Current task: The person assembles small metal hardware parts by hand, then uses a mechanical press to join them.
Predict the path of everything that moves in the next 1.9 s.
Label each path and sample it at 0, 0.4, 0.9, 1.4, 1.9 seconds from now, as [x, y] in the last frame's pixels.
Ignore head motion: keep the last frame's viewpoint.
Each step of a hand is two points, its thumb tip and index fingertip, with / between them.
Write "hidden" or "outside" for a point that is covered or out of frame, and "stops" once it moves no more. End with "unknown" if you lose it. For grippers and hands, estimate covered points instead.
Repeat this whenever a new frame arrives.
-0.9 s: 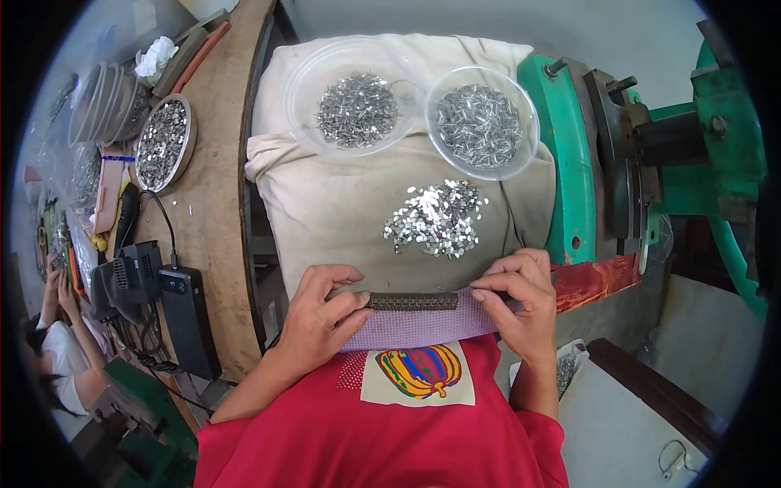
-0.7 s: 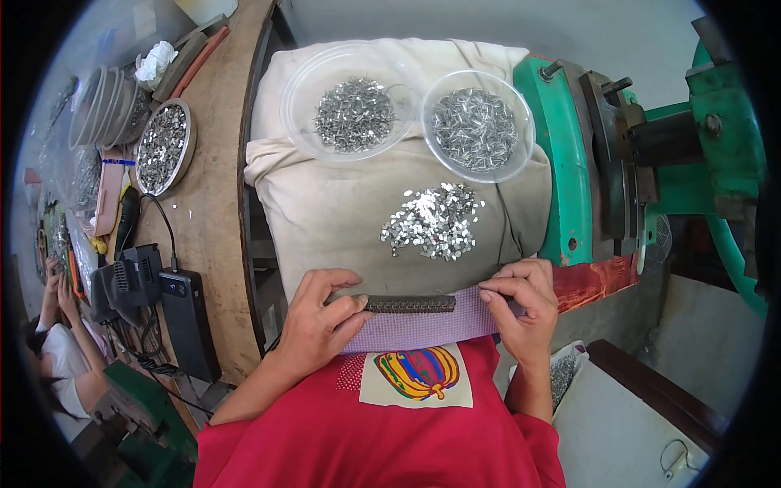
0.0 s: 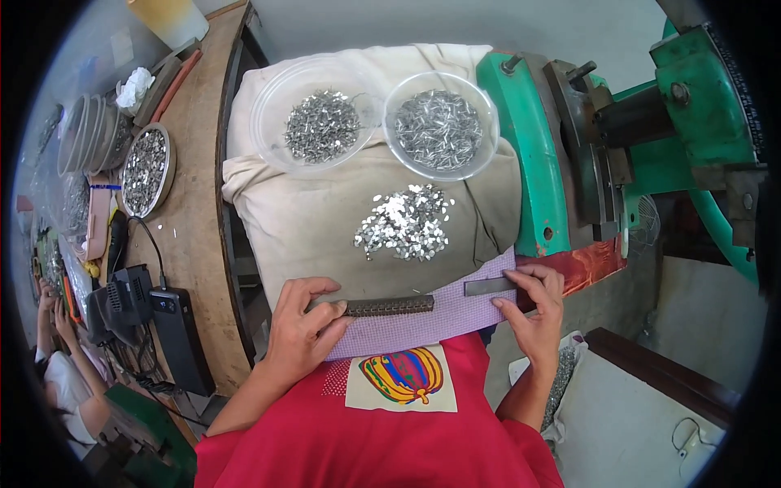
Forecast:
flat gray metal plate: [489, 285] [495, 288] [415, 299] [415, 283] [406, 288]
left hand: [346, 323]/[340, 309] [351, 323]/[344, 306] [339, 306]/[329, 303] [358, 308]/[338, 298] [350, 308]/[335, 296]
right hand: [497, 301]/[511, 272] [500, 303]/[510, 284] [436, 309]/[443, 289] [435, 297]/[442, 275] [429, 301]/[434, 279]

